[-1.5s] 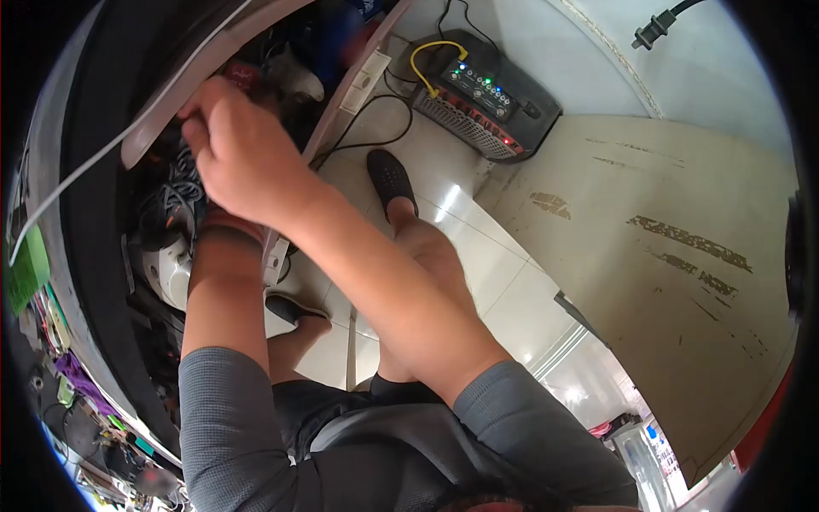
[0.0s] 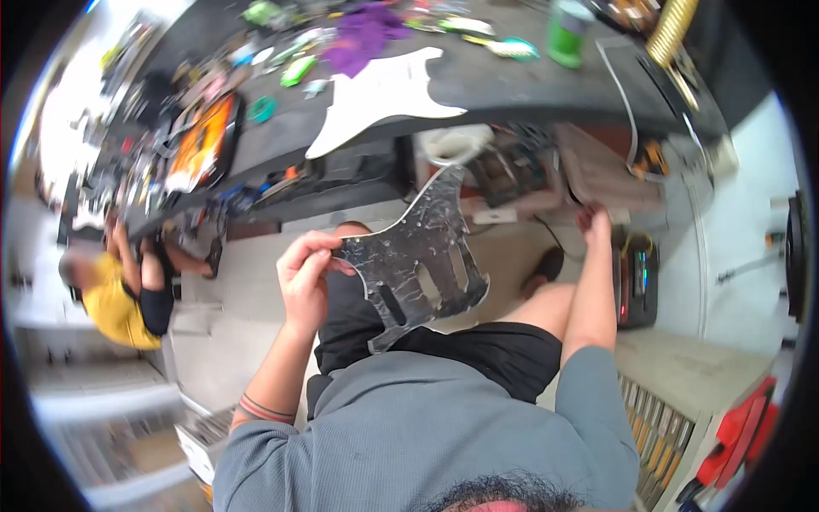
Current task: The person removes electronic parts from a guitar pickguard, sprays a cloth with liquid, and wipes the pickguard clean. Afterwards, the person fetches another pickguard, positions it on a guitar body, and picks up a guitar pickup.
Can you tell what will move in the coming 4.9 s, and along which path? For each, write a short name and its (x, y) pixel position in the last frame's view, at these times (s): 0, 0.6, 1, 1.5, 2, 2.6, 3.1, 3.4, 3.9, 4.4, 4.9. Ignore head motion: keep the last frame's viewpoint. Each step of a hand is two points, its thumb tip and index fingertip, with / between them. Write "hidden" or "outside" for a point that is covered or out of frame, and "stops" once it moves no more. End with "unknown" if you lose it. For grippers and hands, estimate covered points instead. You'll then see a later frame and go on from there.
black pickguard: (416, 262) (318, 195) (263, 207) (274, 225) (326, 242) (353, 280) hidden hidden hidden hidden hidden
white pickguard: (380, 96) (380, 96) (380, 96) (385, 132) (354, 207) (378, 268) (378, 277) (378, 281) (370, 285) (361, 288) (358, 285)
pinkish-brown storage bin lid: (601, 173) (579, 176) stops
left hand: (323, 252)/(335, 243) (282, 260)/(283, 245) (262, 243)/(263, 234) (267, 257)/(266, 253) (337, 258)/(349, 243) (332, 284)/(346, 246) (328, 282)/(338, 240) (331, 286)/(335, 241) (326, 288)/(333, 243) (318, 291)/(320, 239) (314, 294)/(323, 242)
right hand: (594, 199)/(587, 199) (360, 189)/(357, 174) (418, 105)/(435, 93) (395, 180)/(399, 181) (365, 272)/(376, 277) (421, 234)/(416, 224) (447, 249)/(436, 261) (451, 255)/(435, 243) (466, 252)/(405, 253) (462, 255)/(398, 277) (452, 249)/(395, 275)

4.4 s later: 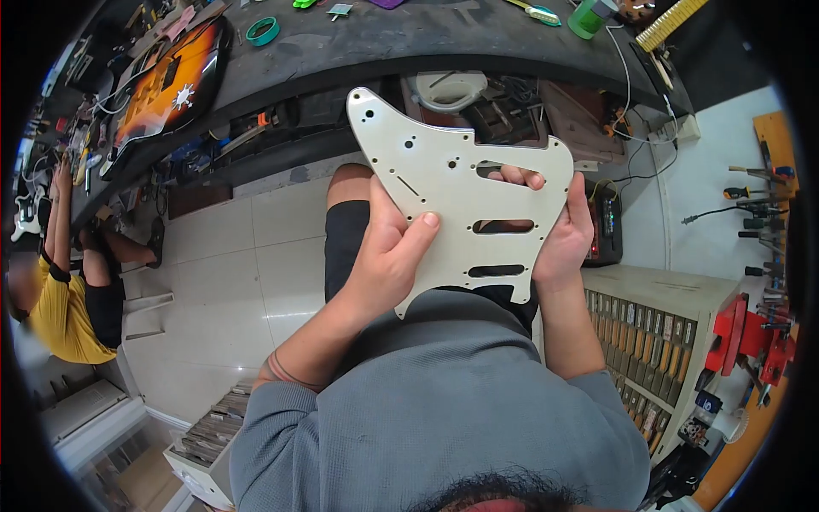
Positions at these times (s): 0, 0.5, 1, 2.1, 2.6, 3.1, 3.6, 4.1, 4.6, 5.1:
white pickguard: (467, 211) (463, 209) (453, 201) (461, 196) (461, 193) (458, 190) (453, 194) (454, 203) (455, 204) (452, 212)
left hand: (435, 214)/(416, 155) (431, 219)/(418, 160) (383, 193)/(447, 182) (396, 184)/(462, 179) (403, 179)/(463, 173) (396, 179)/(459, 173) (384, 181)/(444, 170) (373, 191)/(439, 180) (371, 201)/(447, 193) (381, 214)/(454, 202)
right hand: (582, 173)/(541, 190) (575, 168)/(539, 188) (567, 159)/(530, 172) (564, 162)/(526, 170) (554, 156)/(523, 166) (555, 155)/(515, 165) (565, 160)/(519, 167) (576, 176)/(529, 187) (577, 180)/(530, 194) (574, 179)/(537, 202)

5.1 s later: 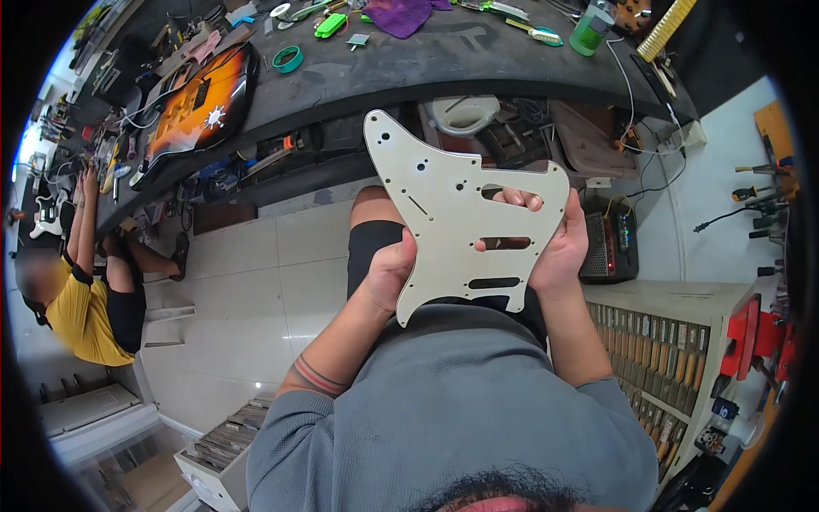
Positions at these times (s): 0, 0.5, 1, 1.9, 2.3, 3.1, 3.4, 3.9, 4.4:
black pickguard: hidden hidden hidden (229, 134) (175, 114) (165, 99) (176, 104) stops
white pickguard: (463, 224) (455, 230) (450, 211) (406, 25) (421, 29) (411, 30) stops
left hand: (400, 226)/(466, 216) (402, 243)/(466, 219) (404, 221)/(457, 208) (187, 151)/(193, 129) (154, 89)/(166, 77) (138, 131)/(139, 118) (145, 139)/(146, 126) stops
right hand: (575, 190)/(540, 213) (573, 192)/(537, 220) (532, 179)/(521, 182) (488, 16)/(480, 18) (488, 71)/(486, 68) (217, 123)/(223, 104) (169, 138)/(172, 110) (173, 137)/(176, 110) (187, 121)/(191, 101)

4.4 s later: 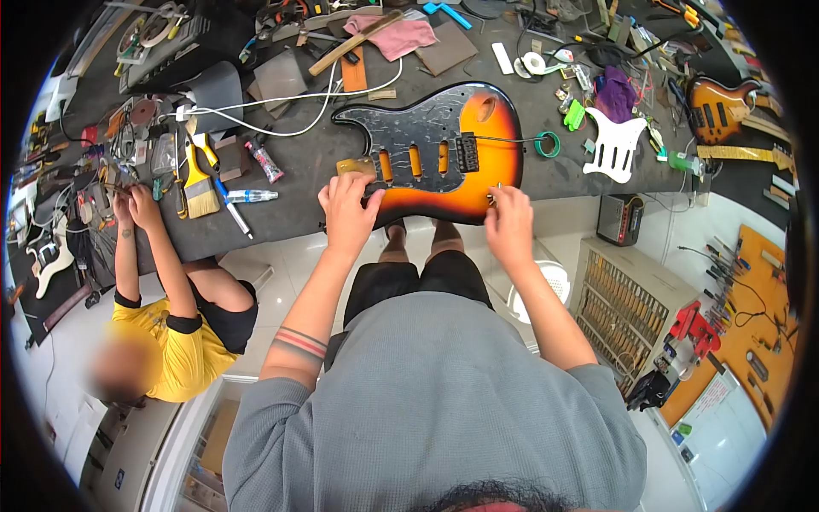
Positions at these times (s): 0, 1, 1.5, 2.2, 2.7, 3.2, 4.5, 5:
left hand: (379, 193)/(372, 181) (381, 215)/(378, 192) (420, 249)/(411, 216) (420, 252)/(411, 217) (421, 251)/(410, 216) stops
right hand: (494, 212)/(495, 189) (524, 204)/(530, 198) (472, 232)/(460, 197) (471, 232)/(462, 199) (472, 235)/(465, 201) (489, 245)/(483, 212) (498, 254)/(493, 224) (497, 252)/(493, 224)

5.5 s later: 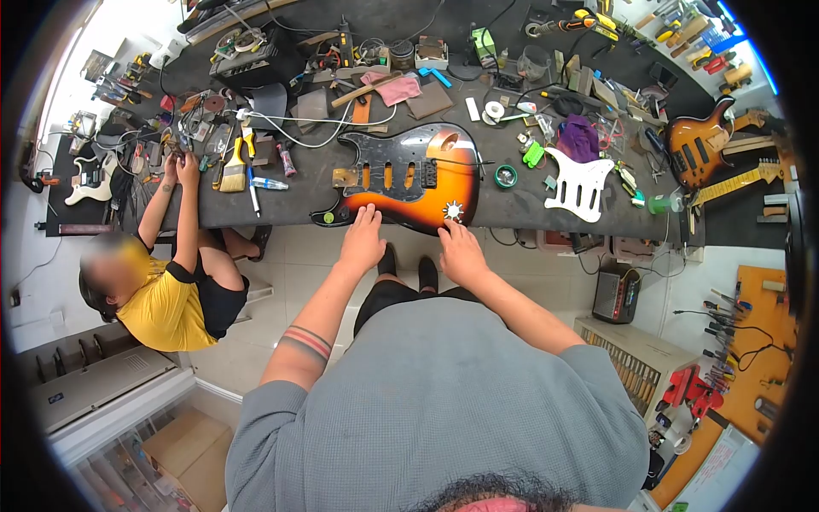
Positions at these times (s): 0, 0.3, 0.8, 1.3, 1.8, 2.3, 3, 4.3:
left hand: (381, 242)/(377, 211) (381, 241)/(376, 212) (349, 196)/(348, 179) stops
right hand: (445, 254)/(442, 229) (444, 252)/(441, 226) (431, 220)/(430, 199) (423, 215)/(421, 185) (423, 212)/(420, 182) (424, 212)/(427, 187) (421, 217)/(424, 187) (417, 196)/(425, 188)

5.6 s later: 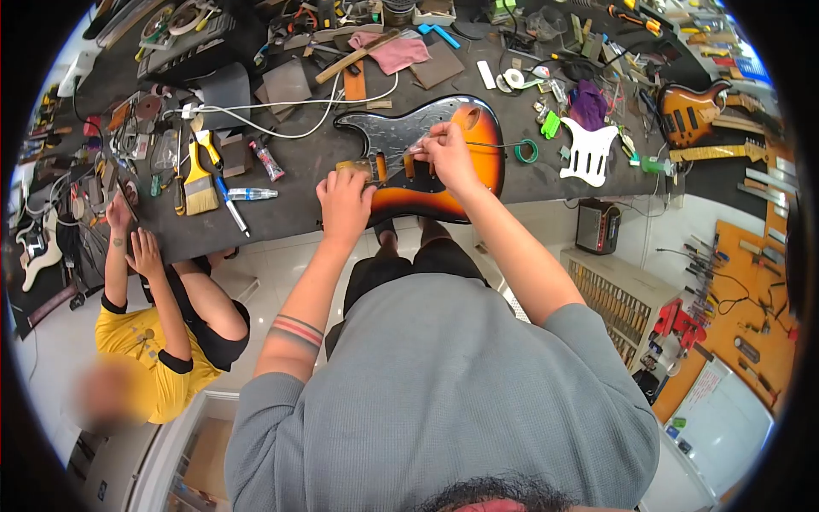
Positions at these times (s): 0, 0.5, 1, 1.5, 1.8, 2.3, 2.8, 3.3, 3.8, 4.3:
clear protective film: (415, 151) (382, 160) (370, 150) (416, 95) (421, 63) (505, 52) (524, 226) (509, 252) (520, 254) hidden
left hand: (370, 189)/(365, 179) (406, 210)/(405, 185) (409, 205)/(406, 187) (412, 200)/(409, 182) (411, 198)/(409, 180) (408, 197)/(408, 178) (369, 196)/(368, 178) (369, 192)/(371, 179) (376, 190)/(371, 180) (378, 191)/(370, 181)
right hand: (424, 140)/(424, 136) (399, 174)/(389, 165) (376, 138)/(377, 141) (393, 54)/(392, 64) (403, 20)/(396, 20) (513, 59)/(497, 41) (536, 214)/(533, 208) (511, 263)/(502, 262) (530, 240)/(524, 245) (526, 239)/(524, 241)

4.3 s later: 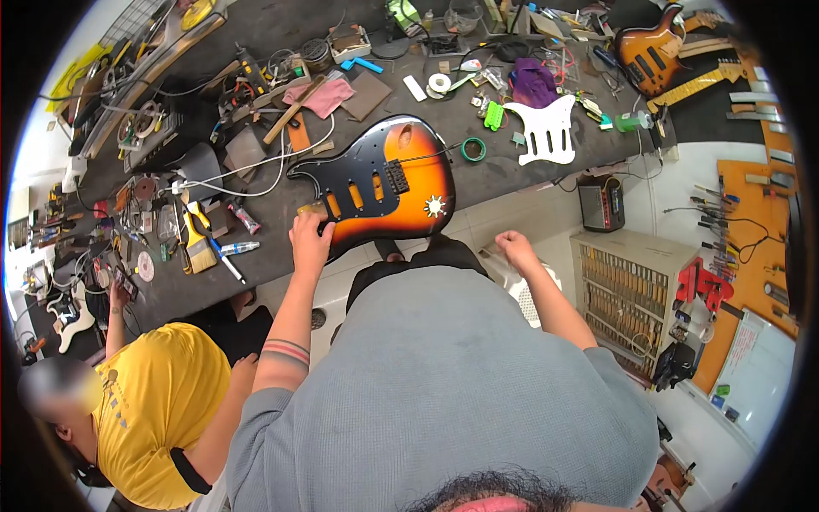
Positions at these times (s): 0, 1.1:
right hand: (495, 237)/(496, 239) (488, 116)/(488, 123)

